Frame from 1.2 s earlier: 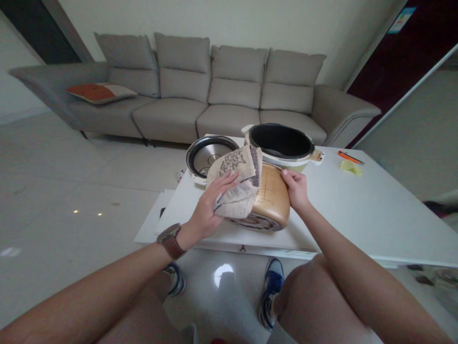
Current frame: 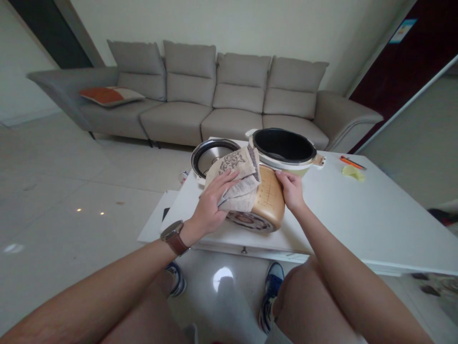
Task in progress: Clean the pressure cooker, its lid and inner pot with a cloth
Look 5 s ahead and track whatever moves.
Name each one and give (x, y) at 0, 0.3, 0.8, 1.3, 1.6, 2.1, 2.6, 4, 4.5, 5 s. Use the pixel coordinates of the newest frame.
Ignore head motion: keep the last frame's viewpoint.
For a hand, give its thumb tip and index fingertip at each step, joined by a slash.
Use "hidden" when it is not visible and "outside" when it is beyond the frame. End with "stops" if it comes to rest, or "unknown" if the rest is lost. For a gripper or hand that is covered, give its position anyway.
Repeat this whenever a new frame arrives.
beige patterned cloth: (235, 178) (240, 182) (243, 183) (243, 184) (243, 183) (232, 182) (242, 184) (237, 180) (212, 187) (237, 185)
left hand: (236, 201)/(243, 181) (237, 207)/(246, 186) (242, 209)/(253, 187) (241, 213)/(252, 190) (243, 213)/(254, 189) (228, 197)/(231, 179) (244, 212)/(251, 191) (232, 200)/(236, 178) (213, 186)/(218, 184) (237, 211)/(240, 192)
right hand: (276, 170)/(282, 186) (284, 172)/(291, 190) (283, 171)/(290, 186) (289, 173)/(291, 188) (286, 171)/(294, 188) (288, 173)/(294, 189) (285, 172)/(292, 188) stops

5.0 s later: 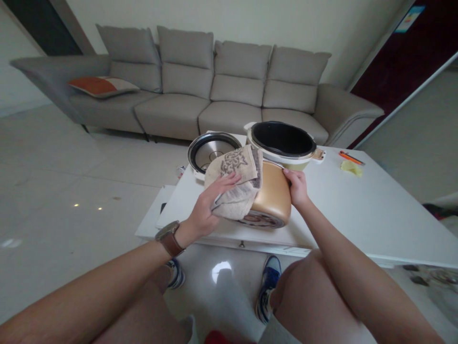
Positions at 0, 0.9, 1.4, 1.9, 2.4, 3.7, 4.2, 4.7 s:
gold inner pot: (263, 194) (259, 194) (257, 192) (258, 193) (253, 193) stops
beige patterned cloth: (235, 180) (223, 180) (220, 177) (229, 176) (212, 182) (215, 184) (224, 177) (216, 176)
left hand: (235, 207)/(238, 187) (222, 193)/(225, 181) (218, 187)/(220, 173) (223, 193)/(225, 175) (214, 184)/(217, 180) (219, 187)/(221, 180) (221, 194)/(221, 178) (217, 185)/(218, 174)

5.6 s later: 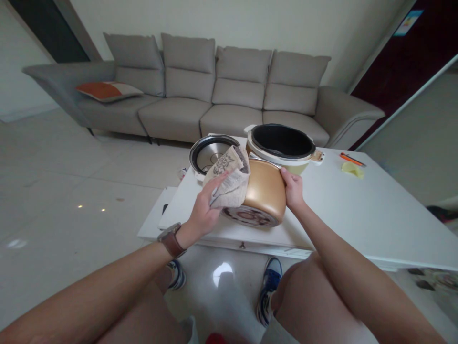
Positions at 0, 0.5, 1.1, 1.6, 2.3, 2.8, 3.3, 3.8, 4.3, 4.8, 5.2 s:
gold inner pot: (258, 193) (251, 192) (248, 191) (252, 192) (254, 192) (254, 193) (253, 193) (251, 194) (251, 193) (252, 193) (258, 195)
beige patterned cloth: (213, 180) (211, 182) (209, 175) (214, 178) (220, 175) (212, 185) (208, 174) (214, 178) (206, 183) (198, 168) (232, 180)

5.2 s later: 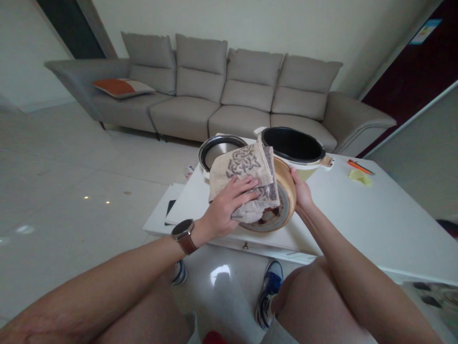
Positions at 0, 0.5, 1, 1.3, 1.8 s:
gold inner pot: (265, 196) (265, 195) (267, 196) (262, 187) (265, 194)
beige patterned cloth: (244, 180) (244, 179) (249, 189) (259, 209) (244, 184)
left hand: (249, 214)/(262, 196) (252, 211)/(261, 183) (255, 231)/(266, 195) (255, 239)/(278, 220) (251, 215)/(263, 191)

